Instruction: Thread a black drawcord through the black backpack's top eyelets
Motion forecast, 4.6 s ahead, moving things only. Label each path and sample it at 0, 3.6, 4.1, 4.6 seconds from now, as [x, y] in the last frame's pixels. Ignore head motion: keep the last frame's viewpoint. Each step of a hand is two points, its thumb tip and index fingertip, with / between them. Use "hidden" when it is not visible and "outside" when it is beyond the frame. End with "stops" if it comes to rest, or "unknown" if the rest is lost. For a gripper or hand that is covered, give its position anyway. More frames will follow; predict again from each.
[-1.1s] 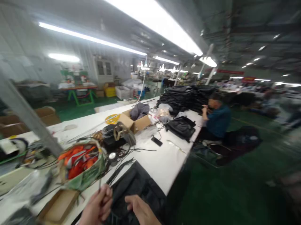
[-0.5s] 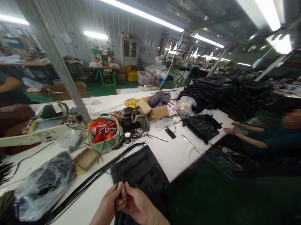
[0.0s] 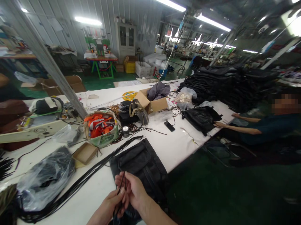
black drawcord: [122, 184] [135, 149] [122, 142] hidden
left hand: [125, 187]/[125, 204] [136, 148]/[138, 152] [123, 140]/[126, 142] unknown

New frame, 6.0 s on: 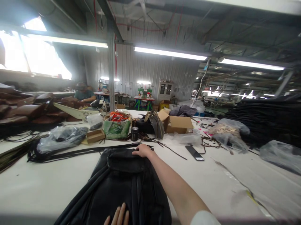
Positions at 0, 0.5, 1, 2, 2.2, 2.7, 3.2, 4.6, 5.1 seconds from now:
black backpack: [120, 191] [123, 210] outside outside outside outside outside outside [104, 224]
black drawcord: hidden hidden hidden [145, 148] [129, 158] [125, 167] [117, 177] [118, 178] [168, 190]
right hand: [132, 153]/[137, 152] [137, 158]/[139, 158] [137, 190]/[141, 190] [143, 130]/[148, 114] [128, 165]/[132, 156] [127, 169]/[127, 170] [118, 177]/[119, 179] [112, 177]/[111, 182] [158, 131]/[153, 144]

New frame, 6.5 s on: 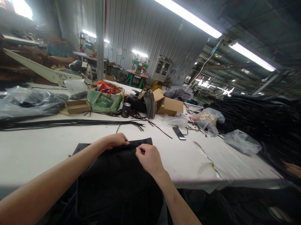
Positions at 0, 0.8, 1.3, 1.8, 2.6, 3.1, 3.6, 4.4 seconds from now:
black drawcord: [138, 149] [131, 147] [128, 134] [135, 112] [133, 125] [134, 124] [136, 125] [160, 84]
left hand: [130, 147]/[128, 148] [133, 146]/[128, 146] [134, 112]/[127, 118] [145, 52]/[145, 57] [156, 90]/[150, 98] [164, 80]/[152, 91] [167, 73]/[165, 83] outside
right hand: [139, 149]/[138, 156] [134, 150]/[133, 154] [137, 179]/[140, 158] [131, 178]/[133, 166] [146, 109]/[142, 107] [142, 98]/[135, 109] [151, 82]/[144, 100] outside

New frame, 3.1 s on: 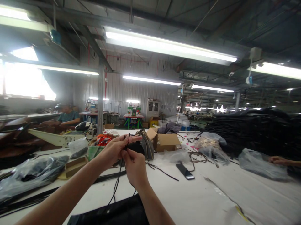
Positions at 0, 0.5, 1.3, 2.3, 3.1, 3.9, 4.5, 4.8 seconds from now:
black backpack: [113, 216] [113, 216] [113, 216] [113, 216] [113, 216] [113, 216] outside outside
black drawcord: [119, 175] [118, 176] [133, 139] [126, 150] [116, 160] [96, 189] [105, 199] [102, 203]
left hand: [134, 136]/[131, 143] [131, 136]/[136, 138] [141, 94]/[142, 98] [133, 101]/[132, 106] [115, 121]/[119, 128] [100, 153]/[102, 160] outside outside
right hand: [124, 151]/[121, 160] [125, 141]/[124, 153] [135, 97]/[132, 102] [122, 105]/[122, 112] [137, 130]/[138, 137] [100, 158]/[100, 159] [105, 214]/outside [101, 214]/[99, 222]

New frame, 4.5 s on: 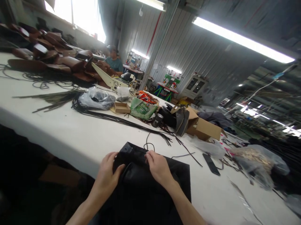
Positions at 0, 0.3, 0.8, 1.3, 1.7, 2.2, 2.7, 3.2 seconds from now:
black backpack: [143, 197] [144, 197] [141, 201] [139, 200] [138, 199] [136, 199] [135, 201] [134, 201]
black drawcord: [149, 145] [147, 147] [142, 143] [144, 144] [143, 144] [145, 144] [144, 144] [142, 144]
left hand: [121, 163]/[119, 155] [126, 162]/[125, 151] stops
right hand: [148, 155]/[146, 161] [147, 153]/[143, 156] [135, 150]/[135, 154] [130, 154]/[130, 157] [130, 156]/[124, 157] [132, 153]/[126, 155] [126, 154]/[124, 157] [124, 155]/[123, 158]

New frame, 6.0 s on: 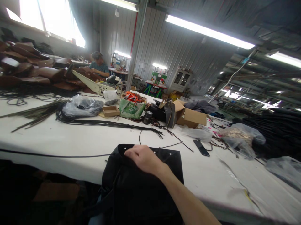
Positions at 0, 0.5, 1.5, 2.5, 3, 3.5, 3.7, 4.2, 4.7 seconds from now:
black backpack: [141, 193] [140, 194] [145, 198] [143, 196] [144, 197] [144, 196] [147, 193] stops
black drawcord: hidden [78, 170] [125, 164] [127, 160] [97, 174] [100, 175] [140, 153] [154, 152] [154, 152]
right hand: [126, 155]/[125, 156] [131, 153]/[128, 154] [131, 165]/[127, 164] [131, 164]/[127, 161] [127, 167]/[132, 171] [139, 163]/[137, 165] [167, 152]/[168, 155] [178, 144]/[180, 147] [188, 147]/[184, 143]

